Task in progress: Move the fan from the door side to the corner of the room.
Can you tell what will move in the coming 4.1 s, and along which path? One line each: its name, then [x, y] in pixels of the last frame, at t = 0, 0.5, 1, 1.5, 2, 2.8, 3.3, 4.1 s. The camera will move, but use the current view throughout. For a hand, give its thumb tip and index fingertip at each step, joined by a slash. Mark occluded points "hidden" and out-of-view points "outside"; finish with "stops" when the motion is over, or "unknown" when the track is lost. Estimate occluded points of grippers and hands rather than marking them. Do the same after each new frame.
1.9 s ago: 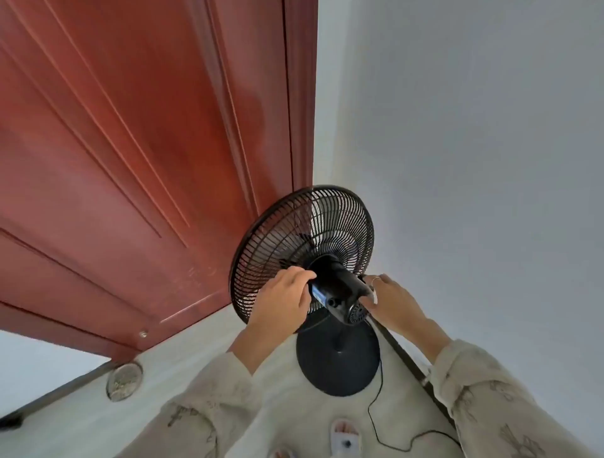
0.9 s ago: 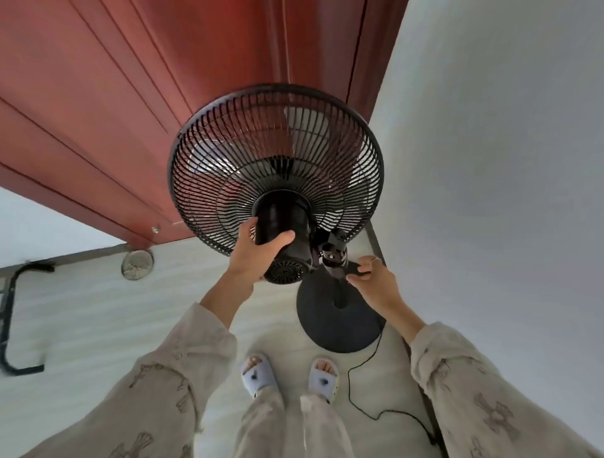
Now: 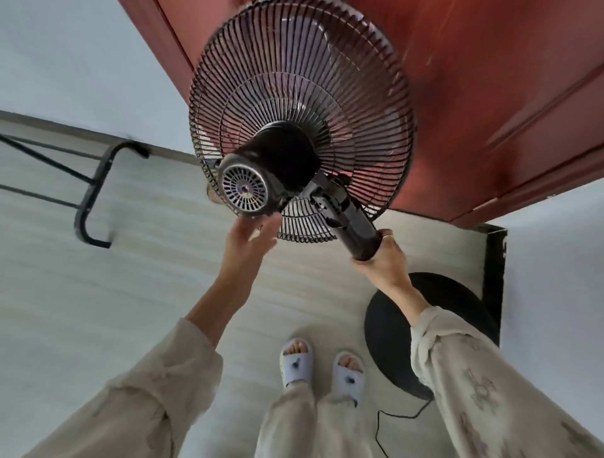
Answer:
black pedestal fan: [345, 223] [298, 236] [254, 272] [39, 391] outside outside outside outside
left hand: [280, 216]/[274, 206] [305, 228]/[298, 225] [241, 256]/[239, 255] outside outside outside outside outside
right hand: [351, 260]/[371, 240] [322, 275]/[336, 244] [308, 301]/[310, 276] [165, 397]/[171, 342] outside outside outside outside

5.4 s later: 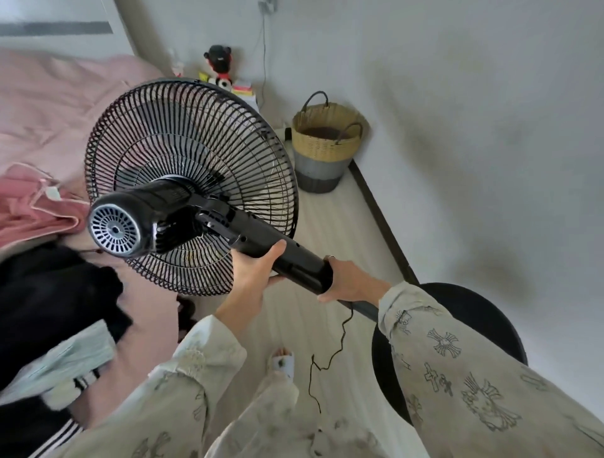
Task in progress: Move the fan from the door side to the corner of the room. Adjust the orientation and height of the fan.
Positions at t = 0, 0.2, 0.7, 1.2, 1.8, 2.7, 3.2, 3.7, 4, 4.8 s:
black pedestal fan: [269, 244] [274, 197] [311, 149] [326, 136] [323, 137] [344, 140] [355, 140] [352, 141] [354, 140] [364, 140]
left hand: [284, 243]/[260, 237] [288, 190]/[264, 189] [331, 140]/[304, 142] [347, 125]/[321, 126] [338, 132]/[320, 128] [358, 142]/[345, 139] [369, 140]/[357, 138] [359, 145]/[351, 137] [358, 146]/[351, 135] [364, 146]/[362, 133]
right hand: [317, 299]/[320, 273] [318, 243]/[319, 222] [345, 189]/[342, 176] [350, 166]/[343, 153] [336, 167]/[333, 156] [343, 173]/[339, 163] [351, 171]/[348, 164] [347, 171]/[348, 162] [344, 162]/[351, 154] [357, 162]/[355, 157]

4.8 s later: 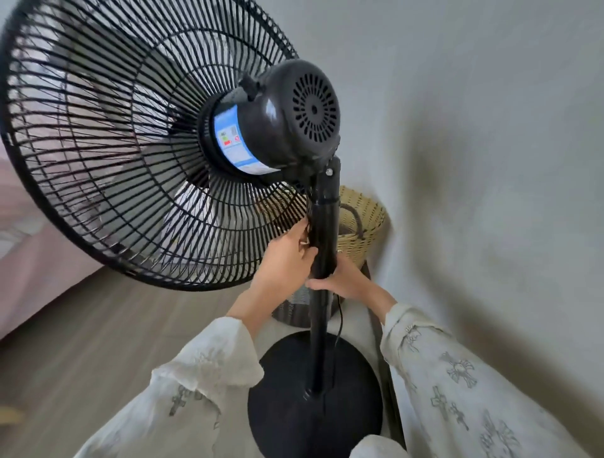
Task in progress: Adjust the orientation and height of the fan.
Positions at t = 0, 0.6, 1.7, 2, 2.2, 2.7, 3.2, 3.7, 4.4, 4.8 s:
black pedestal fan: [323, 231] [325, 214] [341, 203] [347, 205] [345, 206] [330, 215] [322, 226] [321, 220] [318, 244] [324, 240]
left hand: [312, 245]/[312, 213] [251, 57]/[273, 71] [365, 1]/[353, 47] [439, 19]/[394, 65] [428, 14]/[391, 56] [342, 99]/[336, 56] [333, 208]/[315, 186] [333, 203]/[314, 181] [325, 295]/[317, 274] [322, 311]/[328, 298]
right hand: [306, 284]/[307, 270] [300, 204]/[312, 194] [316, 198]/[330, 195] [324, 200]/[339, 196] [321, 202]/[336, 200] [306, 222]/[327, 216] [302, 251]/[313, 236] [305, 247]/[313, 234] [316, 327]/[320, 322] [308, 333]/[316, 321]

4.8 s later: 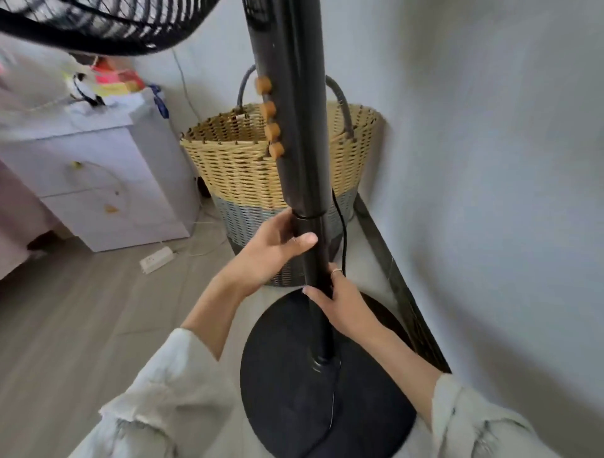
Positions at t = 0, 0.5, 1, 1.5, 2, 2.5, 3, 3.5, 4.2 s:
left hand: [315, 238]/[320, 219] [327, 233]/[322, 211] [334, 215]/[330, 211] [330, 231]/[333, 212] [315, 234]/[318, 211] [314, 235]/[318, 210] [309, 232]/[317, 210] [307, 231]/[315, 207] [318, 228]/[307, 203]
right hand: [301, 283]/[310, 264] [296, 285]/[306, 272] [288, 271]/[302, 263] [289, 272]/[300, 267] [290, 276]/[299, 271] stops

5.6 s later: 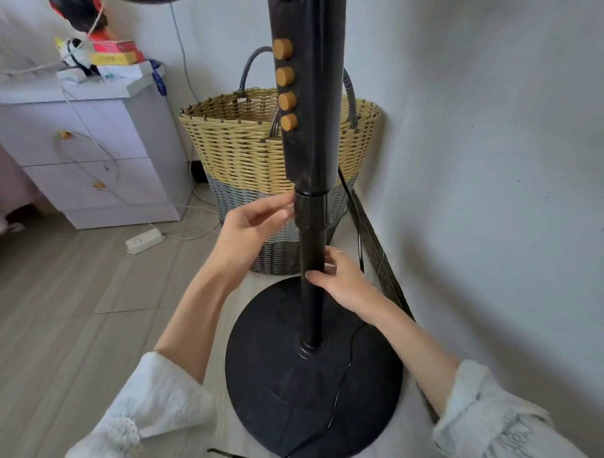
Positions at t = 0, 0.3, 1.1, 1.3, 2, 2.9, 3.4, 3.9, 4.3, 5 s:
left hand: [287, 214]/[298, 195] [333, 264]/[319, 228] [330, 254]/[313, 229] stops
right hand: [302, 273]/[307, 254] [302, 205]/[318, 190] [289, 206]/[307, 201] [304, 218]/[304, 207] [300, 208]/[305, 190] [286, 202]/[306, 195] [285, 196]/[320, 186] [295, 205]/[314, 187] [293, 204]/[304, 188] [300, 220]/[302, 197]

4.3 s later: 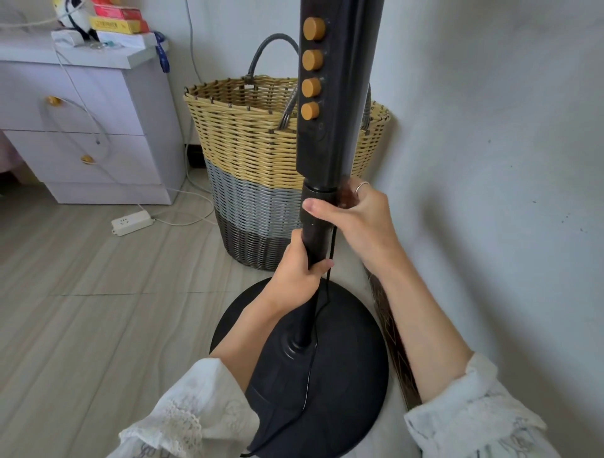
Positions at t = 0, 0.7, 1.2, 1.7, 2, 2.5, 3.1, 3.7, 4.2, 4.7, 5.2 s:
black pedestal fan: [335, 82] [334, 86] [330, 83] [323, 87] [322, 86] [314, 98] [323, 49] [316, 58] outside outside outside
left hand: [330, 257]/[318, 229] [330, 259]/[317, 230] [320, 269]/[319, 242] [303, 147]/[309, 146] [370, 152]/[325, 114] [362, 156]/[335, 124] [379, 126]/[333, 72] [347, 151]/[342, 156] [363, 81]/[360, 94] [360, 114]/[350, 141] [351, 102]/[349, 108]
right hand: [303, 201]/[315, 186] [308, 218]/[312, 195] [307, 203]/[318, 188] [310, 230]/[307, 210] [284, 235]/[302, 231] [287, 243]/[300, 235] [287, 244]/[302, 238] [286, 248]/[299, 239] [288, 251]/[300, 243] stops

